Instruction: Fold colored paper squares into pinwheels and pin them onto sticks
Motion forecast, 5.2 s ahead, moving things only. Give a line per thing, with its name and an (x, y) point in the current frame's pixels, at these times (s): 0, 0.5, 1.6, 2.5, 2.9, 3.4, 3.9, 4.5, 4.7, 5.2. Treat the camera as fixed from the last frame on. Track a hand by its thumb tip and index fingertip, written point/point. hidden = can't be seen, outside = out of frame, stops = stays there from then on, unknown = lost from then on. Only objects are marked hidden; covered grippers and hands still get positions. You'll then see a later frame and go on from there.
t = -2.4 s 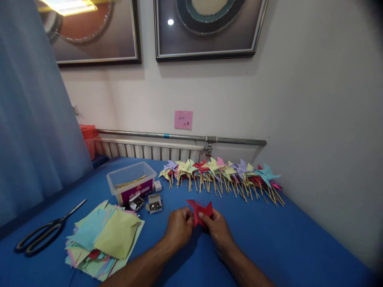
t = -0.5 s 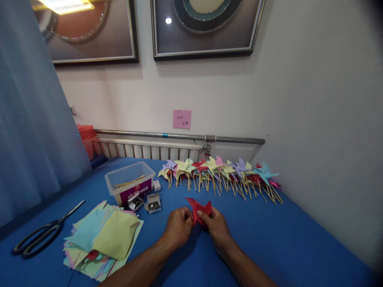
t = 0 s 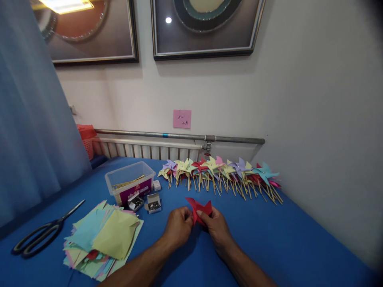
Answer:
red paper pinwheel: (199, 211) (199, 211) (198, 211) (198, 210) (198, 210) (197, 206) (189, 197) (190, 197) (191, 197) (195, 197)
thin wooden stick: hidden hidden hidden hidden hidden (183, 233) (186, 225) (189, 225) (190, 225) (194, 222)
left hand: (190, 218)/(192, 222) (190, 217)/(192, 222) (190, 217)/(191, 222) (190, 217)/(191, 222) (190, 217)/(192, 223) (193, 216)/(190, 220) (193, 206)/(185, 211) (195, 207)/(187, 212) (195, 209)/(188, 213) (194, 217)/(193, 217)
right hand: (197, 209)/(197, 207) (197, 209)/(197, 206) (197, 209)/(199, 206) (197, 208)/(198, 207) (197, 209)/(198, 207) (201, 205)/(201, 207) (200, 205)/(201, 208) (186, 222)/(191, 231) (187, 223)/(192, 231) (192, 222)/(194, 228)

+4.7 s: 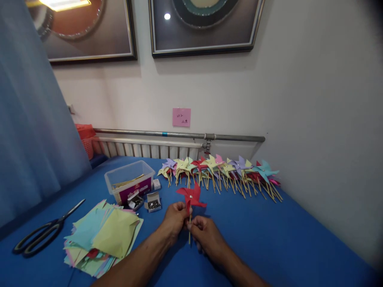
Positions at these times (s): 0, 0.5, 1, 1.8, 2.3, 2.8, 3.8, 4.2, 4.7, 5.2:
red paper pinwheel: (191, 196) (195, 196) (195, 195) (194, 194) (194, 194) (194, 194) (193, 190) stops
thin wooden stick: (190, 223) (194, 221) (193, 220) (193, 215) (193, 213) (193, 212) (193, 212) (192, 210) stops
left hand: (195, 208)/(188, 212) (194, 216)/(193, 215) (196, 216)/(193, 217) (198, 213)/(192, 216) (197, 215)/(192, 216) (198, 213)/(192, 216) (197, 213)/(192, 216) (195, 210)/(191, 214) (196, 212)/(192, 216) (195, 214)/(191, 217)

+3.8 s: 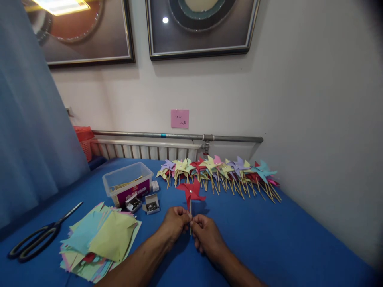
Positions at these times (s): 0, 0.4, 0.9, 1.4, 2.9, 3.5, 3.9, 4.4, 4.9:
red paper pinwheel: (191, 191) (189, 189) (190, 189) (192, 189) (193, 188) (195, 163) stops
thin wooden stick: (191, 214) (190, 211) (190, 211) (191, 209) (193, 208) (194, 176) (196, 174) (194, 175) (194, 178)
left hand: (194, 214)/(190, 218) (193, 211)/(189, 215) (193, 213)/(189, 217) (193, 215)/(189, 218) (192, 216)/(190, 222) (192, 219)/(192, 225) stops
right hand: (190, 220)/(191, 228) (190, 222)/(190, 229) (190, 221)/(191, 228) (192, 222)/(192, 229) (194, 220)/(194, 226) (196, 183)/(195, 187) (197, 181)/(196, 184) (196, 182)/(195, 184) (196, 187)/(196, 192)

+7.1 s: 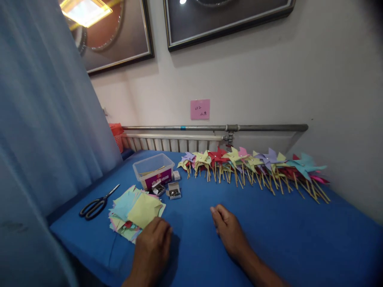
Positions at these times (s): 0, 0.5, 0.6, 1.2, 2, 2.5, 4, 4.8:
pale yellow paper square: (145, 210) (145, 210) (147, 212) (146, 209) (157, 189) (220, 198) (220, 205) (220, 206)
left hand: (168, 228)/(170, 232) (135, 211)/(131, 212) (134, 210)/(131, 213) (133, 204)/(135, 201) (160, 192)/(161, 193) (213, 192)/(208, 196) (213, 195)/(208, 197) (206, 197)/(209, 201)
right hand: (210, 207)/(217, 221) (209, 207)/(217, 221) (209, 208)/(216, 221) (209, 207)/(216, 221) (209, 208)/(213, 221) (224, 196)/(219, 192) (220, 198)/(216, 198) (221, 198)/(215, 200)

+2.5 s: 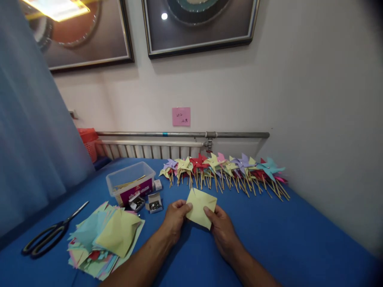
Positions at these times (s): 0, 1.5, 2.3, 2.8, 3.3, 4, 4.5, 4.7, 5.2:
pale yellow paper square: (201, 207) (200, 215) (201, 215) (203, 216) (205, 211) (202, 212) stops
left hand: (194, 201)/(190, 206) (194, 205)/(190, 206) (187, 207)/(191, 211) (190, 209)/(195, 213) (197, 214)/(198, 211) (194, 207)/(192, 215) (198, 206)/(191, 215) (197, 207)/(192, 218) (196, 208)/(192, 219)
right hand: (205, 205)/(200, 201) (201, 208)/(197, 207) (202, 207)/(196, 210) (204, 205)/(197, 209) (202, 209)/(201, 205) (197, 214)/(196, 207) (200, 211)/(197, 209) (198, 212)/(195, 208) (197, 214)/(195, 210)

